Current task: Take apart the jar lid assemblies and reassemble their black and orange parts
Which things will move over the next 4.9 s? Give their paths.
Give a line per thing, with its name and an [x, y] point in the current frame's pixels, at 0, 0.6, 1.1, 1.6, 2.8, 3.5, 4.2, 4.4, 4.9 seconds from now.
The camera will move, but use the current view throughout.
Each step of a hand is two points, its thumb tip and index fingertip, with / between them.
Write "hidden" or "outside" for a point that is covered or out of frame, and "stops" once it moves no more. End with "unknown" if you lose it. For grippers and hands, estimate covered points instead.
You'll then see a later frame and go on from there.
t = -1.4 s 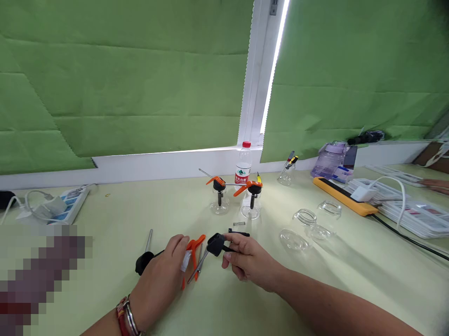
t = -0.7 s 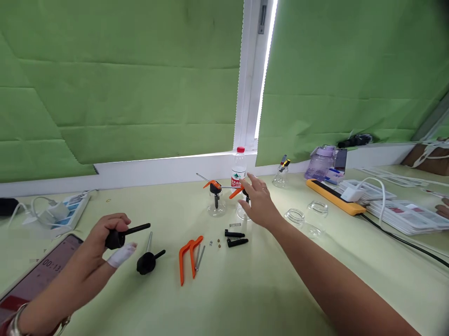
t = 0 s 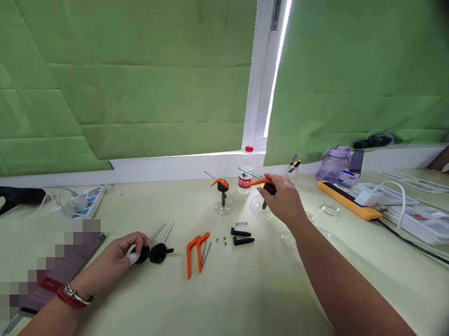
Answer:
black lid with metal spout: [270, 188] [226, 285] [188, 293] [191, 267] [188, 268] [187, 267] stops
clear glass jar: [261, 207] [212, 320] [195, 319] [190, 308] [186, 304] stops
orange lever handle: [257, 182] [226, 269] [196, 274] [207, 266] [207, 265] stops
black pump tube: [265, 203] hidden hidden [189, 311] [185, 307] stops
small brass nozzle tip: [239, 168] [201, 226] [238, 255] [231, 251] [228, 250] [229, 247] hidden hidden hidden
left hand: [137, 258]/[136, 255] outside/[223, 249] [179, 335]/[219, 277] [207, 271]/[206, 260] [205, 259]/[204, 255] [202, 258]/[200, 254] [200, 254]/[200, 253] stops
right hand: [262, 188]/[263, 176] [211, 299]/[213, 267] [231, 234]/[237, 259] [226, 237]/[239, 263] [226, 249]/[231, 252] [232, 247]/[230, 249] [237, 238]/[229, 239] [245, 223]/[236, 222] [237, 233]/[232, 233]

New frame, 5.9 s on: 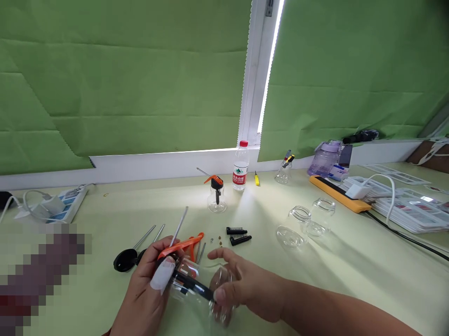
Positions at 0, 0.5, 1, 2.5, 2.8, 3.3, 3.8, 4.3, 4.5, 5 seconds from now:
black lid with metal spout: [169, 268] [171, 275] [168, 268] [165, 264] [173, 264] [178, 270] [184, 287] [198, 271] [200, 255] [196, 272]
clear glass jar: [206, 289] [208, 288] [206, 269] [231, 223] [258, 206] [264, 206] stops
orange lever handle: [177, 247] [181, 245] [172, 240] [165, 232] [173, 234] [179, 237] [177, 274] [192, 285] [202, 284] [203, 302]
black pump tube: [201, 289] [197, 280] [206, 265] [197, 240] [206, 244] [213, 249] [226, 274] [224, 265] [224, 256] [222, 264]
thin metal rod: hidden hidden hidden [178, 262] [187, 265] [193, 267] [205, 292] [212, 260] [213, 249] [208, 264]
left hand: [177, 256]/[178, 243] [183, 248]/[184, 271] [173, 248]/[180, 259] [168, 244]/[177, 253] [176, 243]/[185, 255] [179, 250]/[190, 260] [171, 273]/[171, 241] [209, 294]/[208, 291] [206, 272]/[201, 249] [202, 269]/[205, 282]
right hand: [215, 301]/[208, 259] [223, 313]/[204, 294] [229, 290]/[210, 251] [241, 229]/[237, 213] [251, 208]/[260, 197] [250, 215]/[271, 186] [230, 284]/[230, 280] [227, 265]/[239, 279] [231, 257]/[238, 270] [233, 262]/[241, 271]

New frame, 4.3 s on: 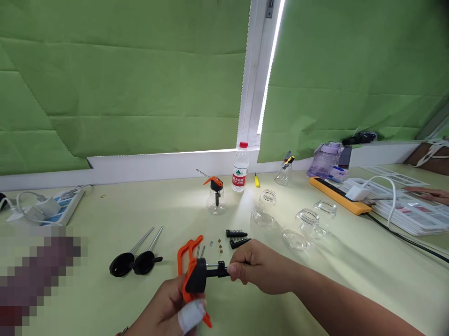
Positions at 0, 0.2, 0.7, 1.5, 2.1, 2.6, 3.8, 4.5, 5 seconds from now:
black lid with metal spout: [197, 276] [199, 259] [195, 277] [192, 277] [193, 277] stops
orange lever handle: [191, 291] [201, 290] [203, 310] [203, 315] [204, 314] [205, 314] stops
black pump tube: [224, 270] [224, 260] [222, 269] [218, 269] [218, 271] stops
thin metal rod: [212, 265] [212, 253] [208, 269] [203, 268] [204, 269] stops
left hand: [209, 302]/[208, 298] [206, 278]/[200, 253] [202, 275]/[205, 288] [205, 278]/[202, 267] [205, 279]/[205, 274] [208, 280]/[205, 277] stops
right hand: [227, 270]/[239, 285] [231, 261]/[238, 275] [234, 266]/[242, 276] [231, 279]/[217, 263] [230, 281]/[217, 268] [231, 284]/[214, 264] [233, 287]/[216, 266] stops

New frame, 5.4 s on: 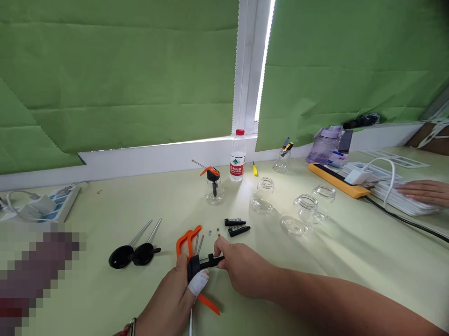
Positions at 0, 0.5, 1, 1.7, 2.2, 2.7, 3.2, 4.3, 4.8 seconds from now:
orange lever handle: [205, 301] [206, 302] [206, 301] [207, 301] [207, 301] [207, 300] [207, 301] [205, 311] [205, 311]
black pump tube: [217, 260] [217, 260] [217, 261] [218, 260] [218, 260] [219, 259] [218, 260] [239, 233] [243, 230]
thin metal rod: [204, 259] [204, 260] [204, 260] [205, 259] [205, 259] [205, 259] [206, 259] [213, 263] [215, 264]
left hand: [205, 269]/[201, 268] [205, 269]/[201, 262] [206, 267]/[202, 257] [207, 266]/[203, 256] [206, 267]/[203, 261] [207, 267]/[203, 257] [206, 267]/[203, 260] [210, 274]/[204, 285] [211, 276]/[204, 285]
right hand: [231, 275]/[216, 257] [232, 275]/[216, 257] [231, 277]/[214, 255] [231, 277]/[216, 257] [230, 279]/[215, 256] [230, 276]/[216, 255] [227, 272]/[215, 256] [247, 237]/[246, 234] [255, 229]/[259, 232]

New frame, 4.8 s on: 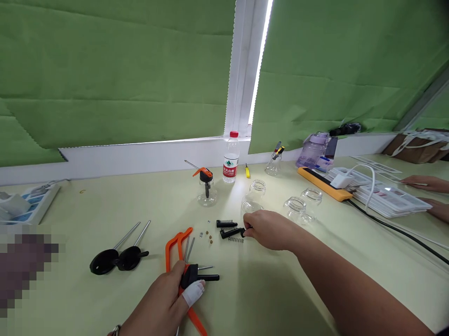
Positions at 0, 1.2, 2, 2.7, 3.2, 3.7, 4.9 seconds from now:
black lid with metal spout: [190, 275] [191, 277] [191, 277] [204, 305] [210, 324] [192, 277] [189, 276]
orange lever handle: [194, 317] [195, 320] [195, 320] [193, 310] [211, 308] [185, 287] [150, 265]
thin metal rod: [206, 268] [207, 270] [208, 269] [200, 278] hidden hidden [194, 253]
left hand: [202, 280]/[195, 290] [201, 283]/[195, 290] [201, 284]/[194, 291] [214, 331]/[213, 316] outside [203, 294]/[207, 282] [192, 300]/[198, 248]
right hand: [247, 231]/[251, 234] [214, 239]/[205, 228] [211, 250]/[201, 247] [200, 291]/[207, 282] [201, 257]/[197, 261] [199, 257]/[189, 253] [207, 283]/[188, 264]

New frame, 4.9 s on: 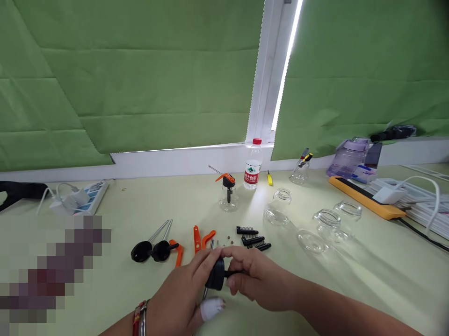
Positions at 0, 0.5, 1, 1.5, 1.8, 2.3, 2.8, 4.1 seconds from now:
black lid with metal spout: [216, 273] [151, 266] [126, 238] [128, 254] [129, 256] [125, 256] [115, 271] [115, 271]
glass jar with black and orange lid: [229, 192] [229, 192] [229, 192] [231, 190] [242, 233] [243, 329] outside [193, 322]
left hand: [217, 298]/[224, 249] [157, 276]/[173, 249] [114, 252]/[131, 244] [109, 261]/[130, 260] [108, 262]/[133, 255] [116, 253]/[134, 236] [220, 314]/[219, 272] [204, 260]/[203, 273]
right hand: [231, 285]/[213, 263] [228, 299]/[216, 262] [231, 198]/[230, 173] [227, 186]/[232, 172] [238, 217]/[247, 193] outside/[230, 267] [247, 232]/[252, 251] [238, 248]/[240, 258]

